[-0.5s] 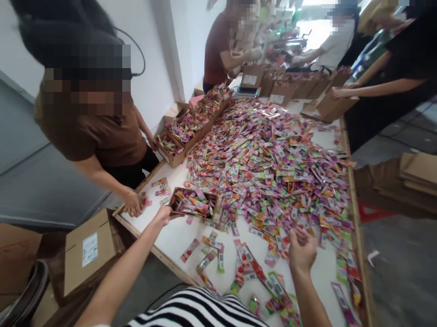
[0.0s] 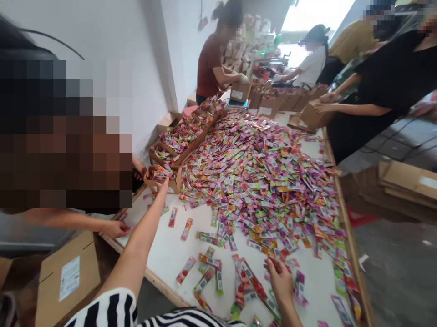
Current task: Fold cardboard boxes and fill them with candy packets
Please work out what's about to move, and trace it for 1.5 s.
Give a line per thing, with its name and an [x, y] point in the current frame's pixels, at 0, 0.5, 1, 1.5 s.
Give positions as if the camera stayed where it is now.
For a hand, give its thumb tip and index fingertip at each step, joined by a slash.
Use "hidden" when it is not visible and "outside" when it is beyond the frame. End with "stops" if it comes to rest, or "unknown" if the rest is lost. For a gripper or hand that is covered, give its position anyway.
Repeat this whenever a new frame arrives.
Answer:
right hand: [269, 260]/[269, 258] [276, 314]/[275, 312] [247, 246]/[252, 242] [240, 238]/[248, 234]

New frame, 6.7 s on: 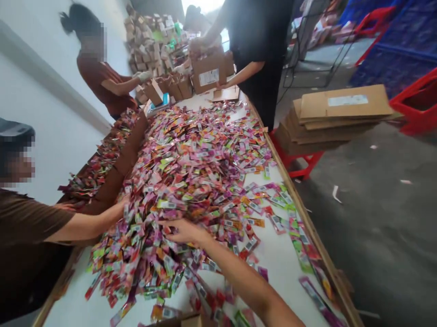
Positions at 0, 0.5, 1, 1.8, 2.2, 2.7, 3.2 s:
right hand: [173, 231]/[167, 223] [152, 225]/[153, 212] [191, 219]/[203, 210] [139, 303]/[135, 306] [186, 232]/[201, 219] [134, 277]/[143, 249] outside

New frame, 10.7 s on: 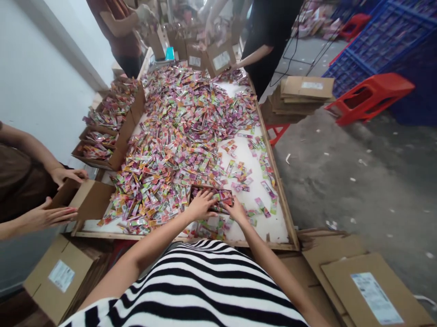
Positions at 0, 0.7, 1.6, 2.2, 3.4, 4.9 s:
small brown cardboard box: [212, 200] [213, 199] [213, 201] [213, 180] [133, 229] [139, 220]
small brown cardboard box: [369, 292] [369, 292] hidden hidden hidden [392, 299]
left hand: [218, 215]/[219, 199] [226, 200]/[225, 196] [221, 210]/[214, 205] [179, 201]/[173, 194] [118, 230]/[121, 223] [308, 251]/[295, 226]
right hand: [222, 201]/[226, 199] [252, 187]/[254, 191] [228, 201]/[226, 202] [228, 180]/[230, 186] unknown

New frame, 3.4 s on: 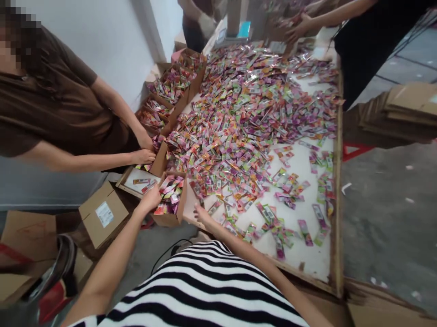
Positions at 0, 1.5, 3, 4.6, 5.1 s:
small brown cardboard box: [171, 199] [170, 95] stops
small brown cardboard box: hidden outside [257, 212] [255, 205] [259, 207]
left hand: [158, 194]/[161, 189] [383, 307]/[364, 270] [233, 207]/[232, 208] [232, 207]/[231, 194] [240, 227]/[252, 206]

